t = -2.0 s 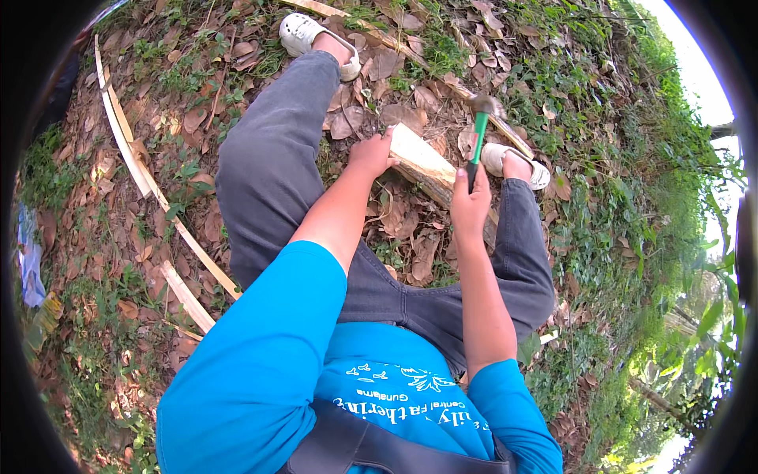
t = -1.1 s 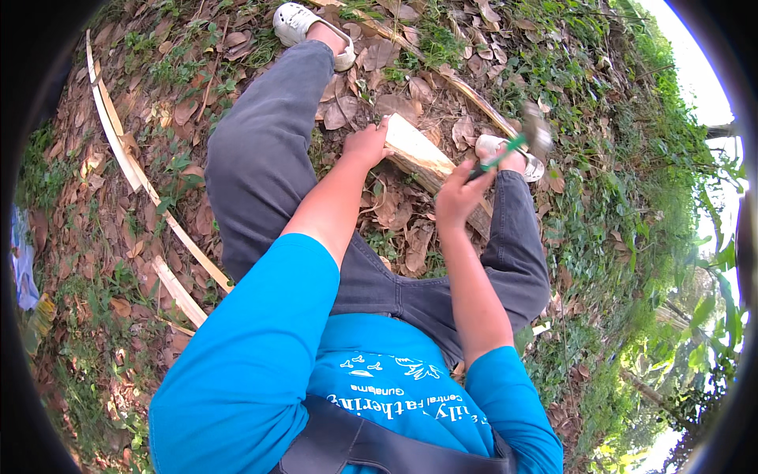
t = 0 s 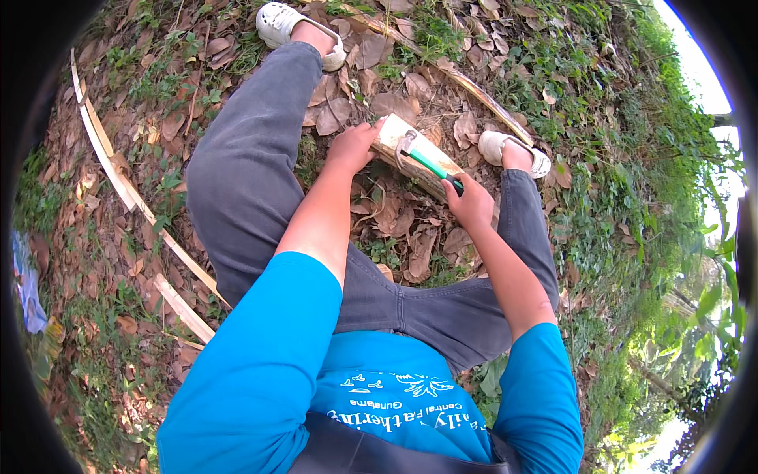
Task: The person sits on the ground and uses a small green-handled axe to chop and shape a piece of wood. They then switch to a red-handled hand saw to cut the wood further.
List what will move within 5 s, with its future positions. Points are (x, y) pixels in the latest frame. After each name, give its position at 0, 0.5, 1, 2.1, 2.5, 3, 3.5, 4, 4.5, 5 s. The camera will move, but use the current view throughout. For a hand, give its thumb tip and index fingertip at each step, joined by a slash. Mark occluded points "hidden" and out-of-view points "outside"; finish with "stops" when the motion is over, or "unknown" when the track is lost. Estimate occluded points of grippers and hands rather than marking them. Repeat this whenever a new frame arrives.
green-handled claw hammer: (426, 165) (428, 165) (406, 180) (439, 147) (433, 157) (470, 166) (551, 186) (464, 152) (431, 159) (672, 217)
right hand: (440, 188)/(452, 183) (443, 186)/(454, 182) (429, 196)/(439, 189) (439, 174)/(427, 184) (436, 174)/(428, 189) (453, 189)/(438, 192) (522, 196)/(485, 186) (470, 161)/(451, 179) (430, 172)/(428, 194) (659, 230)/(618, 183)

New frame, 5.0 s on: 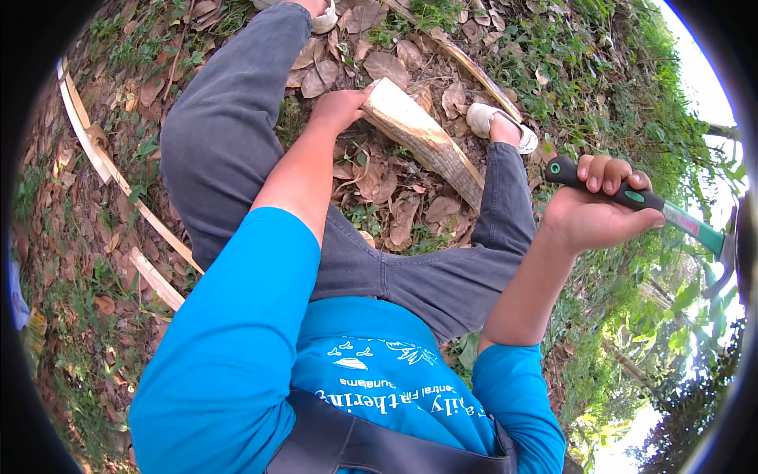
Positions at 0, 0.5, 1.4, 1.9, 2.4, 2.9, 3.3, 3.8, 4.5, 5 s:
green-handled claw hammer: (669, 213) (428, 142) (418, 147) (419, 168) (408, 162) (402, 142) (309, 35) (80, 130) (68, 126) hidden
left hand: (364, 113)/(375, 86) (363, 114)/(377, 86) (364, 116)/(373, 87) (337, 137)/(336, 125) (330, 133)/(333, 124) (385, 118)/(372, 141) (322, 35)/(326, 46) (100, 108)/(96, 107) (79, 115)/(66, 121) unknown
right hand: (656, 223)/(620, 172) (434, 149)/(421, 167) (419, 159)/(409, 176) (411, 173)/(406, 182) (403, 168)/(398, 174) (388, 156)/(390, 150) (418, 161)/(393, 149) (409, 165)/(394, 167) (408, 179)/(397, 186) (410, 194)/(400, 202)

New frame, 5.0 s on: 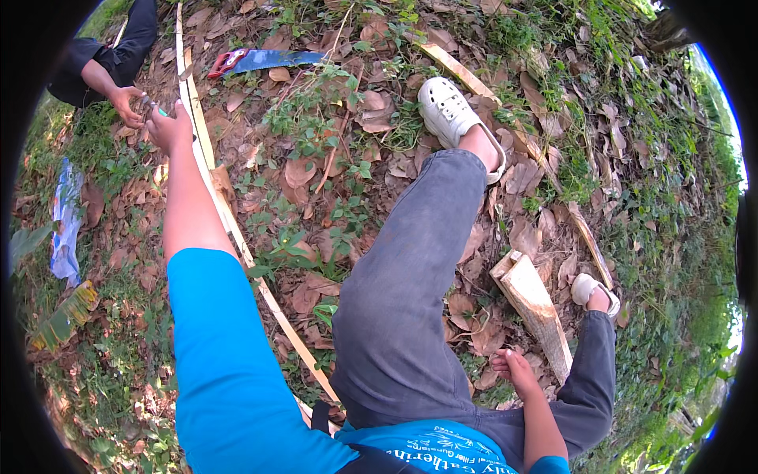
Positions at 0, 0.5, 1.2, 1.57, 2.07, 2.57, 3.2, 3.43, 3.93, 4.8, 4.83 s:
green-handled claw hammer: (158, 114) (196, 109) hidden hidden hidden hidden hidden hidden hidden hidden hidden
red-handled hand saw: (263, 59) (263, 59) (218, 36) (213, 49) (221, 45) (601, 329) (557, 350) (559, 349) (583, 409) (545, 422) (545, 422)
long wooden plank with block at one end: (554, 344) (554, 344) (554, 344) (554, 344) (554, 344) (554, 344) (554, 344) (552, 339) (555, 363) (557, 372) (558, 373)
left hand: (188, 97)/(167, 101) (290, 81)/(302, 67) (232, 42)/(227, 30) (217, 41)/(200, 49) outside/(176, 11) (681, 345)/(681, 345) (495, 291)/(538, 277) (493, 284)/(534, 270) (496, 323)/(524, 283) (475, 280)/(510, 253) (474, 276)/(508, 250)
right hand: (509, 352)/(497, 353) (543, 338)/(532, 338) (524, 342)/(510, 342) (519, 340)/(505, 340) (515, 354)/(516, 337) (525, 403)/(555, 366) (541, 400)/(542, 384) (539, 401)/(545, 382) (554, 456)/(564, 432) outside/(524, 451) outside/(522, 452)

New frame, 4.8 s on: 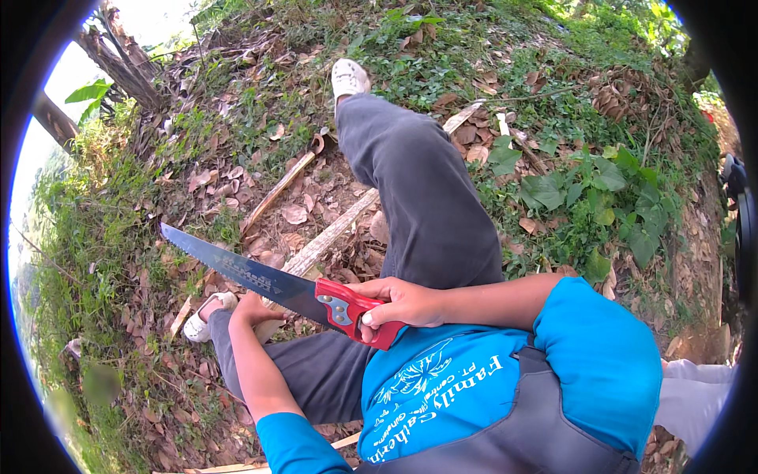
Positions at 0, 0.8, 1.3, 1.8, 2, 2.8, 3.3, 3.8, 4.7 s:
red-handled hand saw: (288, 290) (293, 290) (316, 209) (289, 205) (290, 213) (259, 203) (260, 216) (259, 217) (295, 233)
long wooden plank with block at one end: (355, 213) (328, 215) (278, 209) (289, 184) (292, 190) (283, 171) (285, 183) (281, 185) (281, 190)
left hand: (282, 317)/(270, 288) (286, 310)/(274, 285) (266, 296)/(257, 281) (249, 294)/(244, 294) (251, 293)/(242, 297) (247, 262)/(210, 273) (257, 263)/(231, 266) (254, 237)/(238, 253) (249, 235)/(241, 256)
right hand: (366, 321)/(332, 294) (382, 321)/(346, 285) (373, 236)/(352, 208) (345, 232)/(318, 203) (340, 236)/(321, 212) (294, 218)/(281, 200) (288, 232)/(279, 214) (279, 232)/(272, 215) (342, 256)/(327, 232)

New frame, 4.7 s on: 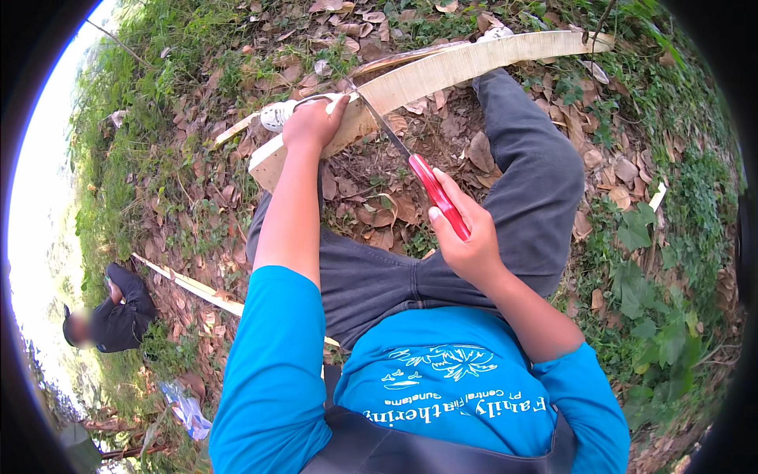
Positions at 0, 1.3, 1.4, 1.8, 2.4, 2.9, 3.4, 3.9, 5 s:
red-handled hand saw: (400, 147) (372, 94) (362, 89) (368, 100) (382, 100) (380, 114) (372, 102) (375, 121) (348, 91)
left hand: (347, 97)/(326, 110) (343, 98)/(325, 113) (343, 99)/(325, 113) (343, 99)/(326, 112) (344, 96)/(329, 111) (340, 103)/(324, 118) (332, 100)/(317, 118) (343, 102)/(329, 117) (335, 111)/(322, 122)
right hand: (434, 216)/(438, 174) (400, 137)/(404, 106) (389, 132)/(392, 103) (396, 139)/(398, 110) (408, 129)/(409, 105) (405, 162)/(407, 129) (397, 149)/(400, 111) (409, 155)/(408, 124) (362, 117)/(364, 93)

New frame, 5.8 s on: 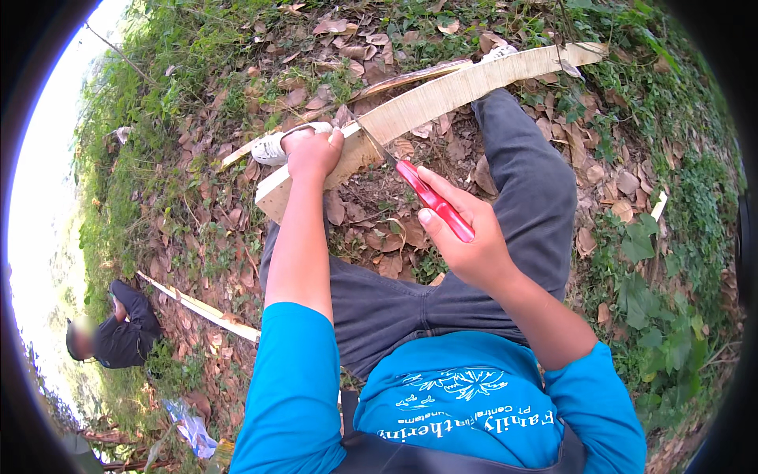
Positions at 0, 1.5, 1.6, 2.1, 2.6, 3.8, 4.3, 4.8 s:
red-handled hand saw: (394, 162) (393, 126) (385, 124) (368, 131) (378, 127) (374, 125) (385, 137) (412, 182)
long wooden plank with block at one end: (420, 104) (403, 104) (404, 103) (401, 107) (406, 102) (408, 113) (408, 115) (397, 119)
left hand: (336, 132)/(325, 139) (347, 127)/(319, 119) (349, 129)/(319, 120) (351, 128)/(322, 125) (361, 125)/(323, 123) (364, 137)/(330, 131) stops
right hand: (426, 216)/(424, 173) (406, 170)/(410, 142) (395, 163)/(401, 137) (376, 162)/(382, 138) (391, 152)/(393, 127) (385, 153)/(388, 132) (401, 167)/(400, 144) (435, 237)/(437, 198)

